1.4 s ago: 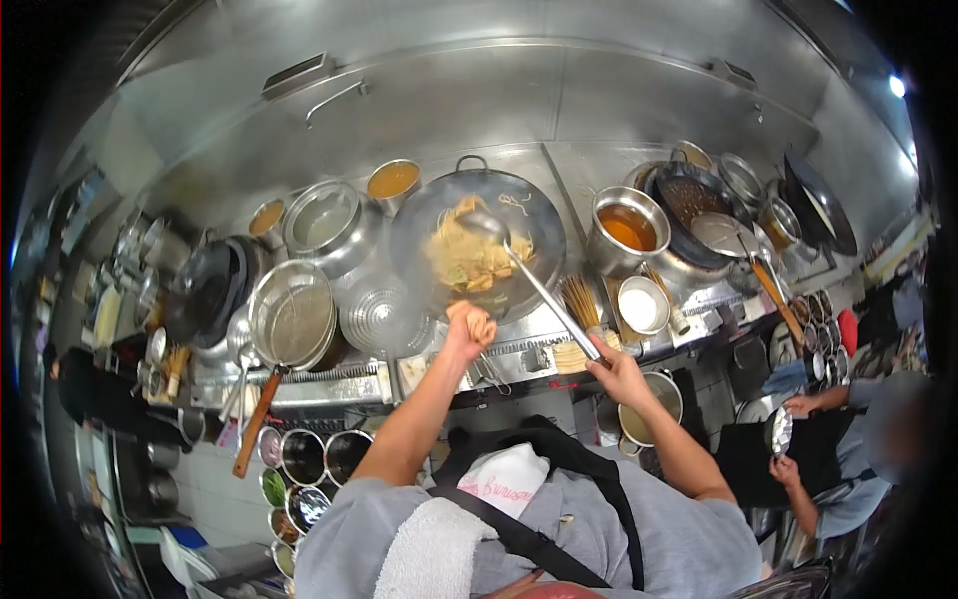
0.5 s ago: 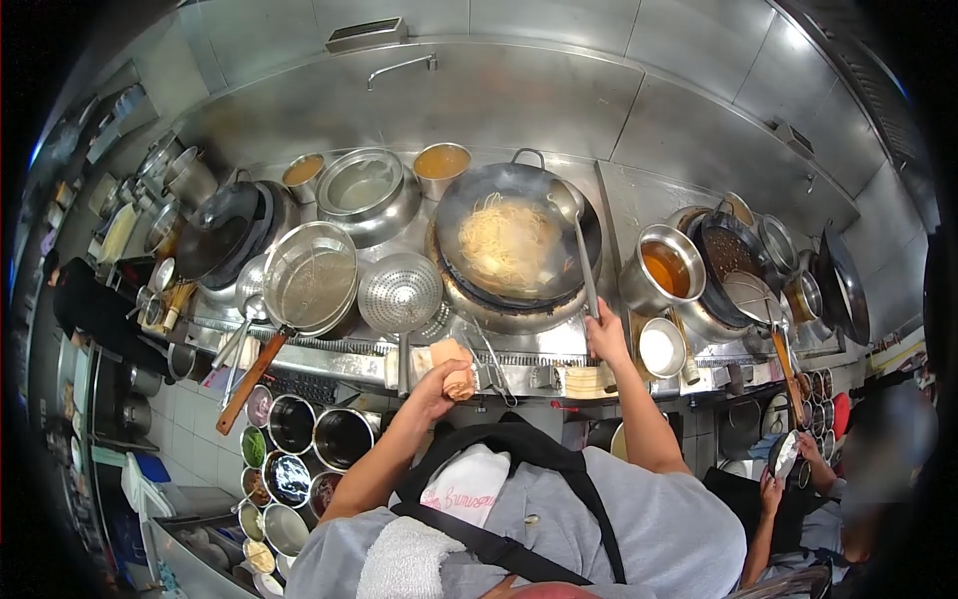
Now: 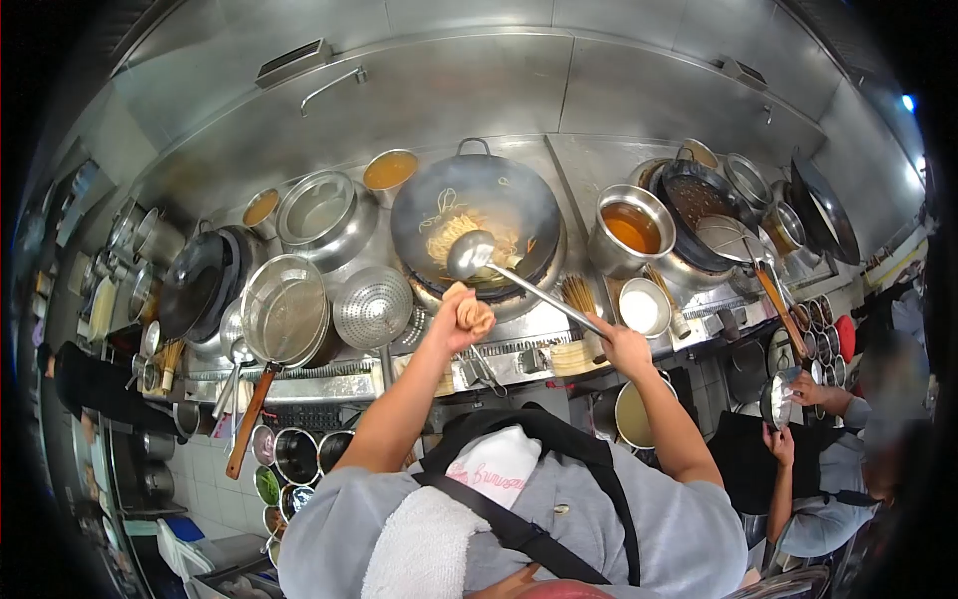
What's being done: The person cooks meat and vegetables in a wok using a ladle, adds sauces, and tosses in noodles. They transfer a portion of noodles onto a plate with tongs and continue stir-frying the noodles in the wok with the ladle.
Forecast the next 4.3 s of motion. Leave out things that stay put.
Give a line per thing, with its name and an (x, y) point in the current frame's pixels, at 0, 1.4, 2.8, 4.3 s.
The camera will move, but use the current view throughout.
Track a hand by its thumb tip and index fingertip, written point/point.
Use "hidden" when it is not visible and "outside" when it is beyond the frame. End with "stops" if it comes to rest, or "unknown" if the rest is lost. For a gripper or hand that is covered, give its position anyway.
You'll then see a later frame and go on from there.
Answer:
black wok: (476, 225) (471, 239) (468, 222) (474, 261)
long steel ladle with wooden grip: (527, 286) (548, 312) (514, 226) (536, 285)
folded orange cloth: (474, 314) (472, 323) (438, 370) (473, 375)
stir-fried noodles: (470, 240) (467, 250) (461, 235) (476, 210)
left hand: (470, 291)/(478, 299) (468, 304)/(470, 311) (442, 361)/(451, 361) (468, 352)/(478, 360)
right hand: (603, 342)/(586, 314) (642, 370)/(626, 342) (537, 274)/(541, 253) (598, 350)/(587, 317)

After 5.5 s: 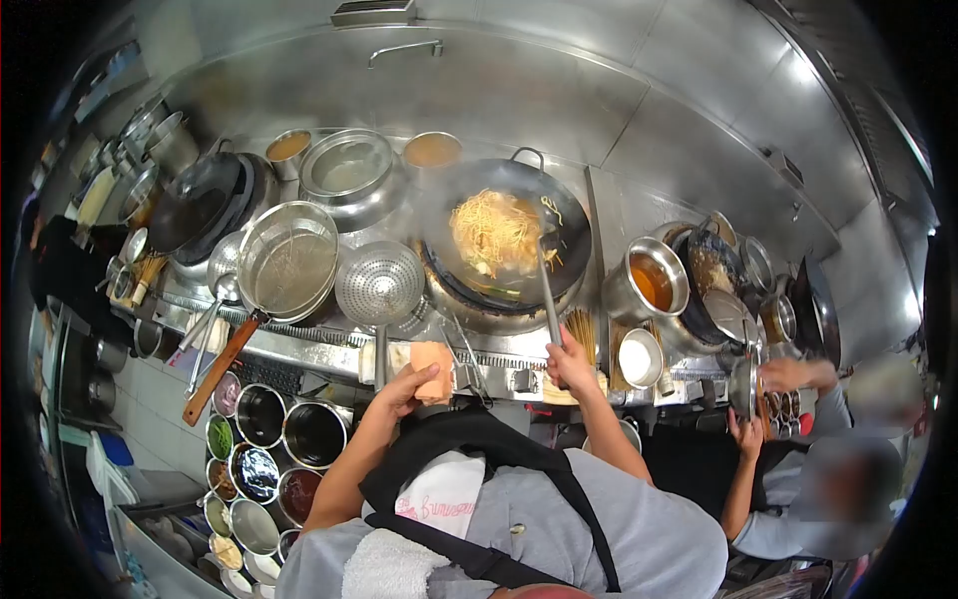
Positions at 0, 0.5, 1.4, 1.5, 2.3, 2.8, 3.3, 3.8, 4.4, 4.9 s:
black wok: (506, 232) (506, 232) (506, 232) (506, 232) (506, 232) (506, 232) (509, 233) (509, 251) (503, 252) (494, 260)
long steel ladle with wooden grip: (545, 282) (519, 258) (567, 313) (584, 329) (558, 276) (518, 274) (560, 312) (559, 350) (564, 343) (558, 313)
folded orange cloth: (431, 371) (434, 367) (471, 401) (466, 403) (444, 399) (445, 384) (498, 309) (497, 345) (486, 347) (475, 372)
stir-fried noodles: (497, 234) (497, 243) (517, 239) (517, 239) (500, 237) (503, 245) (520, 251) (521, 256) (515, 250) (519, 218)
left hand: (435, 365)/(443, 359) (442, 364)/(450, 362) (483, 405)/(484, 398) (481, 407)/(482, 400) (460, 403)/(459, 391) (458, 390)/(459, 380) (499, 283)/(500, 294) (497, 320)/(500, 325) (482, 323)/(482, 335) (474, 350)/(479, 363)
right hand: (550, 345)/(560, 321) (544, 316)/(549, 289) (627, 393)/(624, 361) (659, 401)/(651, 373) (568, 350)/(573, 325) (562, 336)/(561, 306) (566, 409)/(576, 381) (612, 424)/(607, 393) (617, 417)/(611, 388) (587, 389)/(593, 358)

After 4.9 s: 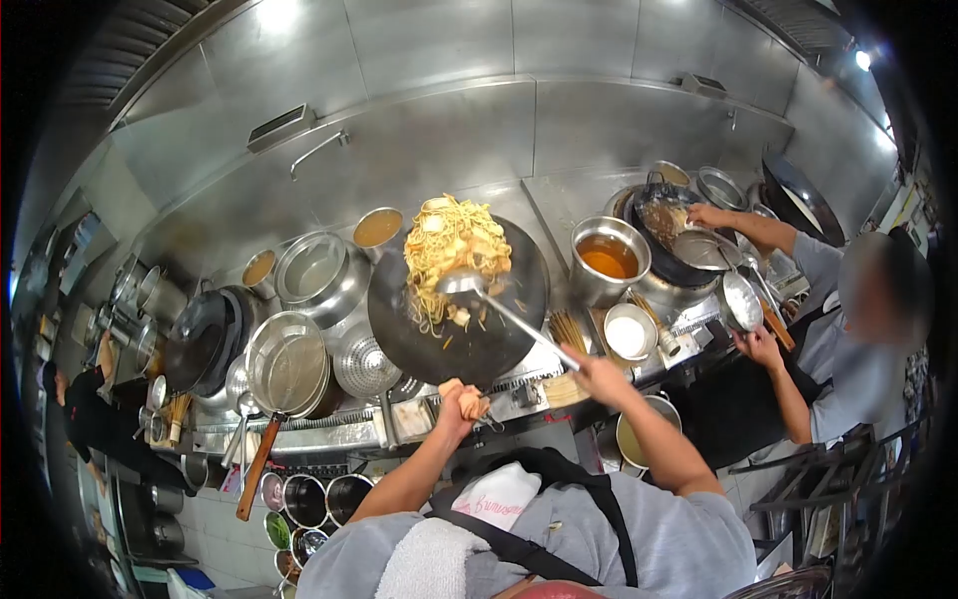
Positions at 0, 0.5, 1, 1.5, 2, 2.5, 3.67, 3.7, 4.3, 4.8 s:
black wok: (458, 299) (455, 270) stops
long steel ladle with wooden grip: (516, 320) (529, 276) (497, 264) (510, 316) (487, 304) (408, 419) (409, 428) stops
folded orange cloth: (470, 401) (466, 348) (429, 411) (445, 423) (490, 449) (436, 554) outside outside outside (479, 593)
stir-fried noodles: (455, 255) (454, 276) (443, 282) (463, 287) stops
left hand: (462, 383)/(470, 392) (464, 326)/(474, 340) (434, 400)/(440, 398) (457, 415)/(456, 414) (509, 446)/(499, 439) (446, 547)/(437, 540) outside outside outside/(499, 582) outside/(469, 586)
right hand: (572, 377)/(567, 347) (540, 343)/(550, 318) (521, 311)/(521, 290) (581, 364)/(573, 338) (549, 378)/(546, 348) (438, 472)/(439, 468) unknown

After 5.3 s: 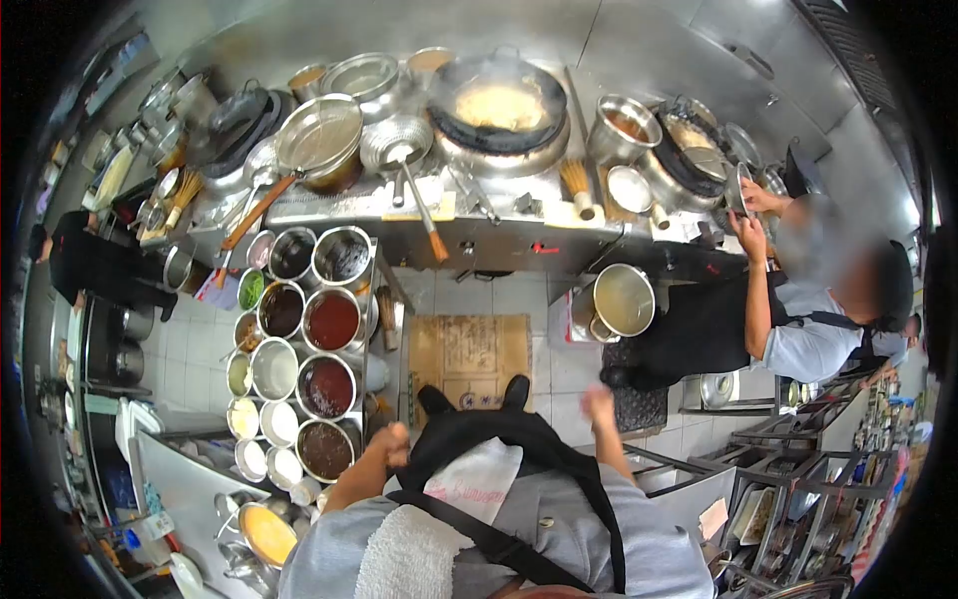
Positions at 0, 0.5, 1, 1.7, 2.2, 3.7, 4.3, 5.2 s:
long steel ladle with wooden grip: (415, 195) (415, 195) (415, 195) (415, 195) (415, 195) (508, 109) (529, 113) (543, 130)
folded orange cloth: (397, 442) (413, 417) (416, 402) (421, 377) (397, 341) (491, 143) (497, 145) (485, 144)
left hand: (408, 449)/(399, 438) (427, 417)/(413, 410) (457, 384)/(458, 369) (431, 393)/(419, 373) (395, 328)/(414, 335) (492, 129)/(497, 135) (496, 130)/(499, 135) (482, 129)/(487, 133)
right hand: (587, 385)/(585, 394) (598, 425)/(594, 426) (451, 382)/(428, 384) (517, 381)/(520, 373) (501, 285)/(498, 295) (542, 135)/(541, 129) (577, 159)/(571, 146) (595, 171)/(586, 153)

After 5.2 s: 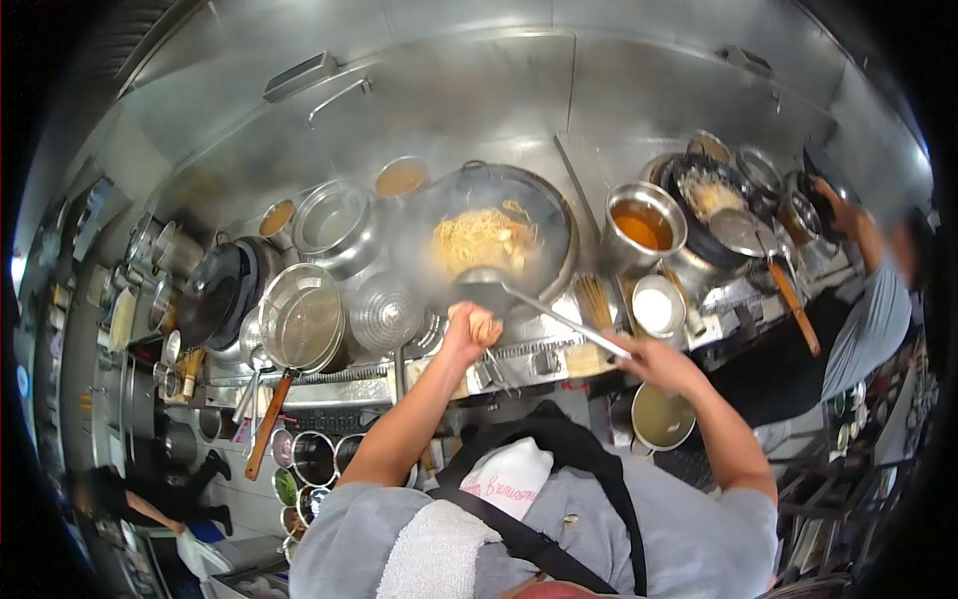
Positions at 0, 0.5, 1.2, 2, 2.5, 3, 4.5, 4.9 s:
long steel ladle with wooden grip: (548, 310) (542, 301) (554, 294) (544, 295) (535, 278) (547, 279) (547, 287) (550, 298)
folded orange cloth: (482, 325) (482, 340) (486, 317) (491, 363) (490, 353) (498, 370) (510, 330) (491, 316)
stir-fried noodles: (484, 243) (482, 237) (485, 245) (481, 222) (483, 212) (480, 230) (499, 247) (487, 241)
left hand: (474, 306)/(481, 309) (471, 315)/(477, 322) (477, 301)/(484, 308) (484, 340)/(490, 344) (482, 334)/(489, 337) (497, 349)/(510, 360) (504, 307)/(511, 309) (485, 296)/(489, 299)
right hand: (619, 363)/(606, 337) (614, 368)/(607, 338) (618, 347)/(606, 319) (614, 356)/(604, 326) (603, 350)/(597, 319) (606, 334)/(602, 304) (608, 378)/(604, 351) (620, 349)/(608, 317)

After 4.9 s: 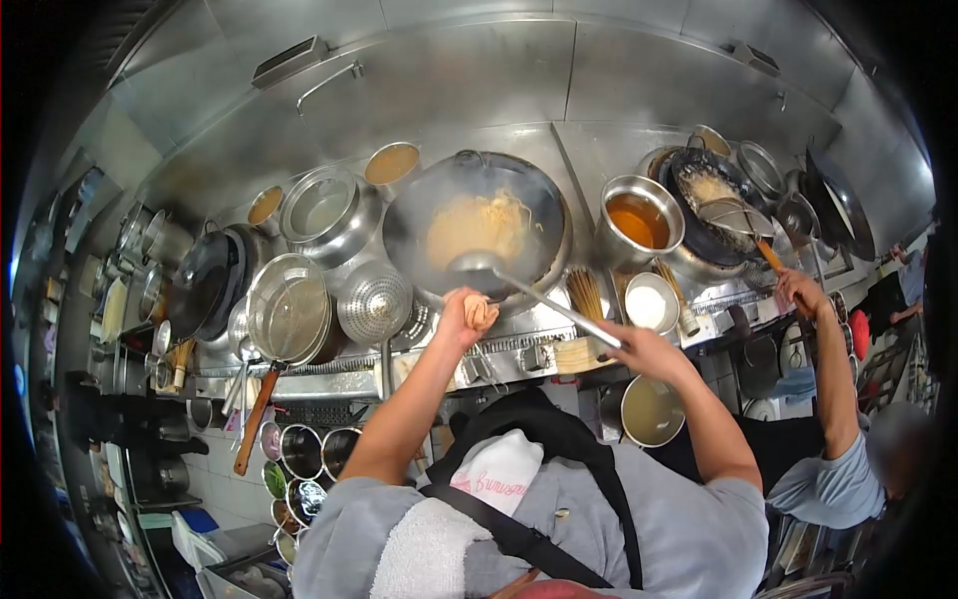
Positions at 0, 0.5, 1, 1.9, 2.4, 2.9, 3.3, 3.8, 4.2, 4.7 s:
black wok: (473, 229) (466, 242) (472, 257) (477, 218) stops
long steel ladle with wooden grip: (539, 298) (528, 311) (539, 303) (491, 231) (404, 362) (405, 394) stops
folded orange cloth: (479, 311) (467, 338) (474, 369) (481, 311) (453, 499) (468, 557) (488, 592) outside outside outside
stir-fried noodles: (477, 232) (470, 238) (473, 211) (481, 222) stops
metal tongs: (485, 367) (485, 367) (485, 367) (485, 367) (485, 367) (485, 367) (485, 367) (475, 367) (467, 368) (507, 417)
left hand: (473, 291)/(477, 294) (461, 313)/(463, 318) (465, 345)/(473, 347) (475, 296)/(487, 303) (434, 477)/(459, 480) (446, 546)/(450, 539) outside/(461, 591) outside outside outside
right hand: (610, 353)/(599, 318) (613, 377)/(603, 342) (612, 367)/(604, 332) (569, 342)/(567, 299) (452, 419)/(451, 416) (553, 398)/(546, 389) (536, 409)/(528, 403) (491, 421)/(495, 422) (485, 386)/(496, 376) (526, 445)/(529, 435)

